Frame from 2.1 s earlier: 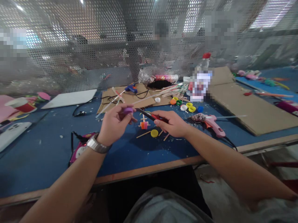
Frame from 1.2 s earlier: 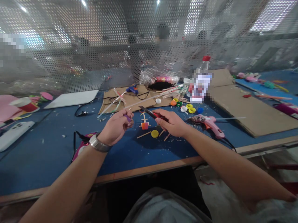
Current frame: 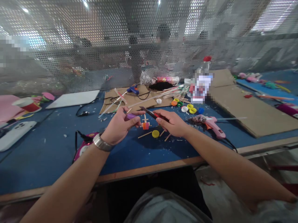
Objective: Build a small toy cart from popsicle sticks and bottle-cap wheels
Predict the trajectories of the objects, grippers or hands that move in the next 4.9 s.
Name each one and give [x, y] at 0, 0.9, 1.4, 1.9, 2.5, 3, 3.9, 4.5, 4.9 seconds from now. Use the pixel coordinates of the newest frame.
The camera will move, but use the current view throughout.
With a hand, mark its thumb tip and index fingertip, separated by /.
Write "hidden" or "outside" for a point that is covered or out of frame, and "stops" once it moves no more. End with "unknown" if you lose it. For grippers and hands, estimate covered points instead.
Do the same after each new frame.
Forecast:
purple bottle cap: [131, 116] [138, 124] [145, 129] [148, 126] [145, 118] [140, 114] [136, 109] [138, 110] [138, 109]
red and black utility knife: [156, 115] [157, 123] [156, 128] [156, 123] [157, 116] [158, 114] [155, 119] stops
left hand: [142, 119]/[128, 112] [149, 132]/[144, 110] [154, 133]/[149, 109] [152, 128]/[155, 114] [148, 119]/[146, 115] [140, 113]/[142, 113] [135, 111]/[136, 109] [138, 111]/[137, 114] [138, 112]/[137, 113]
right hand: [155, 119]/[149, 115] [148, 133]/[147, 122] [150, 133]/[143, 129] [147, 132]/[146, 125] [152, 123]/[151, 113] [157, 118]/[153, 109] [156, 119]/[145, 115] stops

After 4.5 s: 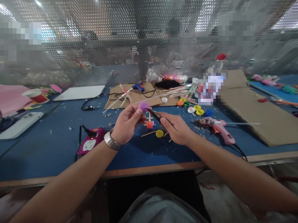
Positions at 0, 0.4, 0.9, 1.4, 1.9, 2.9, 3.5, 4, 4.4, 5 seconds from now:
purple bottle cap: [144, 107] [144, 107] [143, 107] [145, 113] [144, 114] [144, 114] [145, 115] [146, 115] [146, 116] [144, 116]
red and black utility knife: [161, 119] [160, 119] [160, 118] [165, 125] [169, 132] [167, 122] [168, 123] [166, 127] [170, 126] [167, 127]
left hand: [145, 109]/[142, 112] [144, 110]/[143, 111] [147, 111]/[143, 100] [150, 116]/[148, 112] [149, 119]/[147, 110] [147, 117]/[147, 112] [148, 118]/[148, 113] [151, 118]/[149, 113] [150, 116]/[150, 116] [149, 119]/[148, 112]
right hand: [160, 119]/[150, 115] [159, 119]/[149, 115] [158, 120]/[150, 115] [161, 123]/[156, 117] [157, 123]/[155, 132] [170, 120]/[158, 119] [170, 120]/[158, 120] [159, 128]/[157, 132] [166, 127]/[159, 127] [157, 129]/[157, 135]

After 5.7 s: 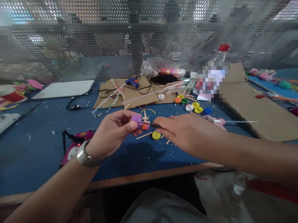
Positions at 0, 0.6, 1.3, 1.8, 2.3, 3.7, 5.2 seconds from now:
purple bottle cap: [136, 121] [133, 119] [133, 111] [127, 108] [125, 111] [130, 121] [123, 118]
red and black utility knife: [163, 128] [168, 142] [158, 116] [159, 123] [153, 136] [157, 131] [148, 129]
left hand: [142, 125]/[140, 120] [143, 126]/[136, 111] [137, 103]/[135, 119] [126, 105]/[133, 104] [124, 109]/[130, 114] [130, 114]/[135, 123] [122, 107]/[132, 117]
right hand: [159, 129]/[157, 129] [149, 132]/[147, 142] [159, 117]/[148, 111] [154, 114]/[146, 126] [143, 136]/[149, 139] [148, 134]/[153, 137] [146, 138]/[145, 138]

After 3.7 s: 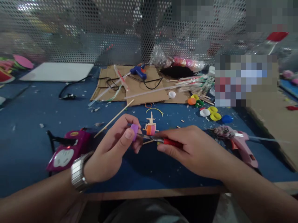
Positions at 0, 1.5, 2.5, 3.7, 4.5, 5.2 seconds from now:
purple bottle cap: [134, 131] [125, 124] [132, 131] [129, 135] [125, 142] [133, 133]
red and black utility knife: [167, 142] [156, 139] [156, 141] [154, 144] [157, 149] [160, 143]
left hand: [135, 124]/[140, 131] [125, 110]/[136, 122] [132, 119]/[140, 136] [131, 133]/[147, 131] [134, 156]/[143, 134] [143, 143]/[148, 120]
right hand: [155, 147]/[159, 147] [152, 152]/[150, 150] [153, 145]/[144, 136] [152, 148]/[144, 143] [152, 155]/[142, 141] [157, 144]/[148, 142]

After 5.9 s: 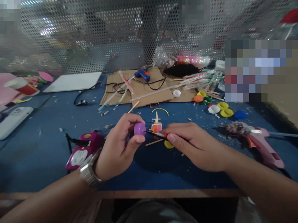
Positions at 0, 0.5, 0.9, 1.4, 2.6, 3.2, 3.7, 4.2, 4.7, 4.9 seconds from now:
purple bottle cap: [140, 129] [138, 139] [139, 138] [137, 141] [137, 138] [134, 126] [140, 130] [141, 134] [148, 142] [148, 142]
red and black utility knife: [165, 136] [163, 144] [163, 147] [162, 150] [162, 149] [178, 125] [175, 135] [176, 134] [176, 130] [175, 131]
yellow bottle cap: [169, 144] [169, 144] [169, 144] [169, 144] [169, 144] [169, 144] [168, 144] [167, 141] [161, 142] [160, 145]
left hand: [146, 137]/[144, 125] [137, 140]/[147, 141] [144, 140]/[153, 135] [134, 148]/[153, 138] [139, 141]/[152, 137] [142, 124]/[138, 121] [148, 129]/[151, 130] [158, 134]/[151, 131] [163, 154]/[164, 135] [167, 153]/[164, 135]
right hand: [164, 136]/[171, 151] [160, 143]/[164, 158] [158, 144]/[165, 163] [159, 152]/[158, 147] [158, 149]/[159, 146] [167, 128]/[165, 126] [167, 144]/[170, 139] [169, 140]/[170, 142] [160, 142]/[164, 136] [157, 145]/[168, 138]

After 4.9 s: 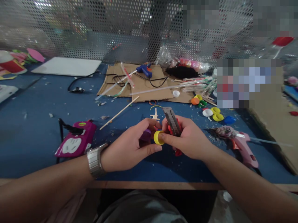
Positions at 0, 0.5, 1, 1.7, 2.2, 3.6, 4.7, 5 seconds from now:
purple bottle cap: [146, 135] [144, 134] [141, 132] [132, 123] [142, 141] [131, 127] [133, 127] [130, 125]
red and black utility knife: [173, 127] [175, 128] [169, 130] [172, 129] [172, 133] [164, 133] [165, 133] [168, 139]
yellow bottle cap: [159, 138] [155, 130] [147, 120] [144, 118] [158, 139] [146, 122] stops
left hand: [164, 147]/[162, 130] [158, 133]/[160, 133] [146, 118]/[154, 125] [150, 124]/[144, 116] [163, 152]/[163, 134] [151, 132]/[154, 115] [150, 129]/[156, 114] [151, 130]/[147, 114]
right hand: [155, 138]/[166, 133] [155, 139]/[155, 125] [168, 130]/[164, 140] [159, 133]/[162, 137] [153, 143]/[158, 143] [161, 133]/[164, 146] [161, 131]/[163, 145] [165, 126]/[156, 147]

